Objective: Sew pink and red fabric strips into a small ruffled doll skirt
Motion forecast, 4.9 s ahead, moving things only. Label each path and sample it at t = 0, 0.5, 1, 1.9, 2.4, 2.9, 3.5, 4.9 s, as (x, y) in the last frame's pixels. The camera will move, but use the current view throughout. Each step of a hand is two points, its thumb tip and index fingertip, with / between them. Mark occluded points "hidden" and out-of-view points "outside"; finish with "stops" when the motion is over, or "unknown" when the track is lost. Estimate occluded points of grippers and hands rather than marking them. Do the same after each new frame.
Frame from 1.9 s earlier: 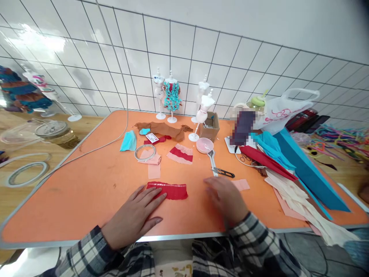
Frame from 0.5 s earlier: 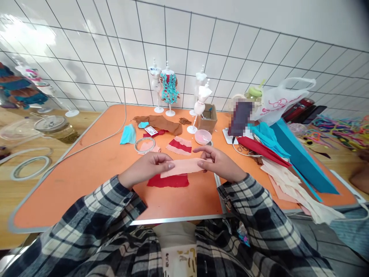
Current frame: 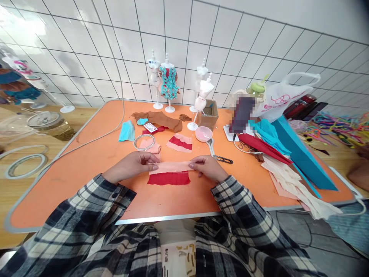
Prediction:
pink fabric strip: (172, 167) (172, 167) (171, 167) (171, 167) (173, 167) (176, 167) (181, 167) (179, 172)
red fabric strip: (169, 178) (169, 178) (169, 178) (169, 178) (169, 178) (169, 178) (176, 174) (179, 160)
left hand: (163, 168)/(158, 166) (160, 165)/(156, 167) (159, 165)/(157, 164) (155, 165)/(156, 157) (167, 193)/(171, 171) (167, 194)/(171, 171) (156, 178)/(165, 176) (165, 163)/(164, 154)
right hand: (186, 166)/(189, 166) (187, 171)/(190, 169) (187, 170)/(189, 169) (189, 171)/(189, 170) (175, 185)/(173, 172) (190, 181)/(187, 172) (190, 172)/(186, 171) (195, 177)/(192, 160)

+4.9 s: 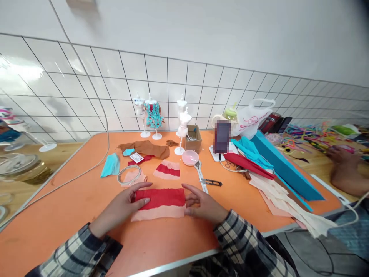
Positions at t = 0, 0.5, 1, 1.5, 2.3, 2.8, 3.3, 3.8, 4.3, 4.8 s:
pink fabric strip: (159, 213) (157, 222) (157, 222) (157, 222) (157, 222) (157, 222) (157, 222) (157, 222) (155, 239) (162, 204)
red fabric strip: (160, 198) (158, 206) (158, 206) (158, 206) (158, 206) (158, 206) (158, 206) (158, 206) (159, 222) (156, 221)
small silver scissors: hidden hidden hidden (226, 166) (239, 164) (262, 176) (254, 185) (254, 185) (254, 185) hidden
left hand: (151, 197)/(151, 186) (151, 196)/(152, 185) (151, 195)/(151, 188) (150, 196)/(151, 188) (149, 198)/(150, 189) (148, 198)/(150, 188) (151, 221)/(158, 210) (145, 228)/(150, 206) (135, 234)/(143, 204) (151, 217)/(153, 226)
right hand: (185, 209)/(182, 188) (225, 163)/(227, 160) (230, 163)/(230, 160) (228, 166)/(225, 167) (246, 158)/(247, 162) (268, 167)/(268, 171) unknown

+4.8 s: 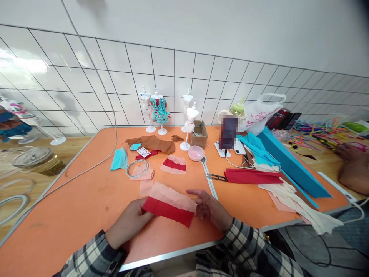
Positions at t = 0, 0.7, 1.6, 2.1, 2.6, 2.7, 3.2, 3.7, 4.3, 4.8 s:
pink fabric strip: (172, 196) (174, 188) (179, 189) (175, 191) (171, 205) (182, 207) (180, 207) (179, 206) (177, 210) (177, 197)
red fabric strip: (168, 212) (182, 199) (178, 201) (177, 203) (174, 212) (176, 202) (177, 194) (178, 193) (177, 197) (185, 209)
left hand: (160, 208)/(162, 216) (173, 226)/(176, 200) (166, 217)/(170, 191) (161, 211)/(165, 204) (163, 236)/(167, 198) (165, 227)/(168, 195) (163, 202)/(161, 184) (159, 201)/(161, 187) (164, 214)/(166, 202) (156, 195)/(157, 188)
right hand: (196, 194)/(186, 195) (193, 198)/(189, 184) (193, 206)/(192, 184) (191, 218)/(186, 196) (194, 203)/(191, 204) (192, 201)/(193, 205) (196, 196)/(193, 186) (199, 197)/(195, 184) (188, 217)/(185, 198) (194, 197)/(194, 202)

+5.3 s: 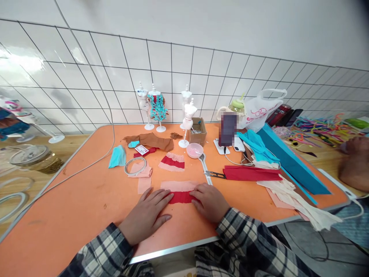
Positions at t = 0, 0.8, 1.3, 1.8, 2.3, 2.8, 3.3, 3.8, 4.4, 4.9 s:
pink fabric strip: (179, 185) (173, 191) stops
black thread snips: (216, 175) (210, 171) (172, 177) (172, 178) (170, 184) (171, 186) (171, 185) (171, 186) (160, 182) (165, 184)
left hand: (169, 215)/(174, 197) (142, 176)/(144, 171) (179, 186)/(182, 173) (171, 183)/(177, 177) (169, 187)/(175, 182) (171, 189)/(174, 187) (170, 187)/(173, 187) (169, 188)/(172, 188) (161, 184)/(164, 184) (158, 184)/(164, 187)
right hand: (194, 198)/(190, 194) (207, 173)/(207, 175) (172, 179)/(175, 180) (183, 175)/(184, 168) (183, 176)/(183, 176) (182, 178)/(183, 179) (203, 176)/(208, 176) (210, 176)/(211, 175) (201, 166)/(208, 166) (197, 178)/(201, 177)

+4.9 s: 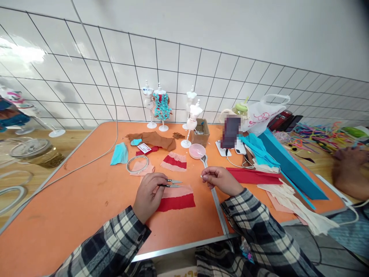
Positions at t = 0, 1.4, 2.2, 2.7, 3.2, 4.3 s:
black thread snips: (170, 183) (160, 184) (164, 190) (166, 190) (178, 188) (174, 184)
left hand: (161, 183)/(167, 186) (174, 182)/(169, 186) (175, 189)/(174, 192) (175, 190)/(178, 185) (179, 193)/(180, 189) (172, 186)/(176, 184)
right hand: (201, 178)/(203, 178) (184, 186)/(177, 180) (175, 189)/(177, 187) (191, 176)/(192, 178) (210, 170)/(211, 173) (214, 165)/(218, 166)

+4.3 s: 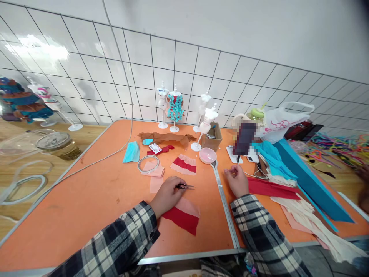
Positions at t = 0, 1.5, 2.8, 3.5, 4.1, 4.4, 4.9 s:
black thread snips: (183, 186) (167, 179) (163, 187) (193, 175) (191, 176) (193, 175) (194, 170)
white tape roll: (149, 163) (155, 168) (149, 164) (172, 156) (166, 164) (169, 163) (172, 166)
left hand: (182, 188)/(186, 187) (159, 178)/(151, 175) (147, 171)/(146, 171) (176, 165)/(179, 162) (172, 165)/(176, 162) (176, 166)/(179, 160) (184, 172)/(185, 168)
right hand: (224, 170)/(229, 172) (171, 186)/(169, 179) (165, 190)/(166, 189) (183, 172)/(181, 163) (184, 175)/(181, 175) (185, 174)/(182, 167) (183, 173)/(184, 172)

